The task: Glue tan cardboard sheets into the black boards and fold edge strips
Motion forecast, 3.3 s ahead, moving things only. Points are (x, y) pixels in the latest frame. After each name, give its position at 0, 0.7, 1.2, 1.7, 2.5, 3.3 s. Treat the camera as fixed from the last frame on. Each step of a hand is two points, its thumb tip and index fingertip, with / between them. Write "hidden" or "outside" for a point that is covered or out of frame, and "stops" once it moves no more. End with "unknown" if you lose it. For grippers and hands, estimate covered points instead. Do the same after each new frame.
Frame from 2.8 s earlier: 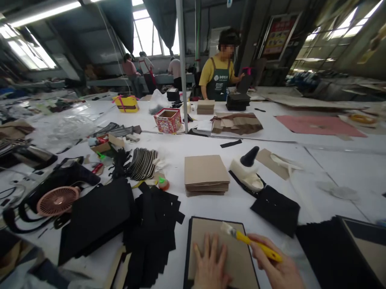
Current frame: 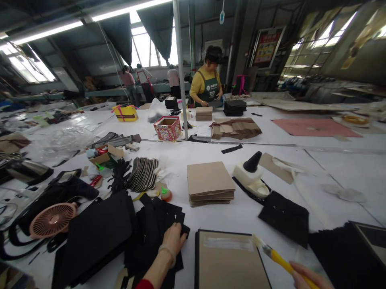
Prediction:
yellow-handled glue brush: hidden hidden (195, 229) (216, 226) (277, 245) (270, 235)
black edge strip: (180, 227) (179, 232) (170, 256) (169, 247) (240, 247) (236, 234)
left hand: (183, 233)/(180, 231) (171, 232)/(174, 237) (173, 251)/(175, 251) (139, 231)/(133, 221) (213, 241)/(205, 249) (207, 232)/(202, 243)

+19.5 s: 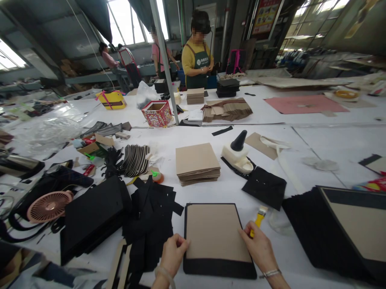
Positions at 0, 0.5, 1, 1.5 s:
yellow-handled glue brush: (258, 222) (258, 222) (257, 217) (245, 212)
left hand: (187, 239)/(186, 248) (185, 242)/(191, 232) (213, 247)/(215, 225) (214, 248)/(216, 226)
right hand: (242, 229)/(248, 236) (242, 229)/(248, 237) (241, 229)/(241, 232) (245, 223)/(239, 214)

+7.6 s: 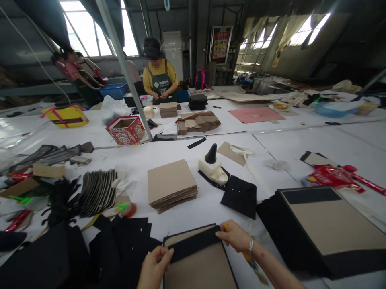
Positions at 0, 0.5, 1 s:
yellow-handled glue brush: (241, 248) (231, 239) (230, 239)

